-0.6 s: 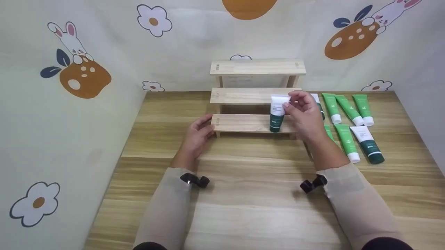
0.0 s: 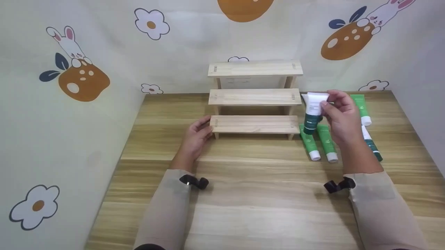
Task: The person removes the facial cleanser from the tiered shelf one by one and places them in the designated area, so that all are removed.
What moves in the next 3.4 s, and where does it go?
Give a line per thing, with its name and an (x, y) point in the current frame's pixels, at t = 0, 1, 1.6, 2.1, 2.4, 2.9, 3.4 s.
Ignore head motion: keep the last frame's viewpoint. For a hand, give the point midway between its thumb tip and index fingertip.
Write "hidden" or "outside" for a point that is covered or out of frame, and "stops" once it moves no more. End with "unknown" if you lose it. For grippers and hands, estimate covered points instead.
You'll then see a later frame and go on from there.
white and dark green cleanser tube: (314, 113) (390, 118) (391, 132) (388, 138) stops
right hand: (320, 99) (400, 100) (397, 111) (388, 117) (387, 118) (391, 119) (393, 107)

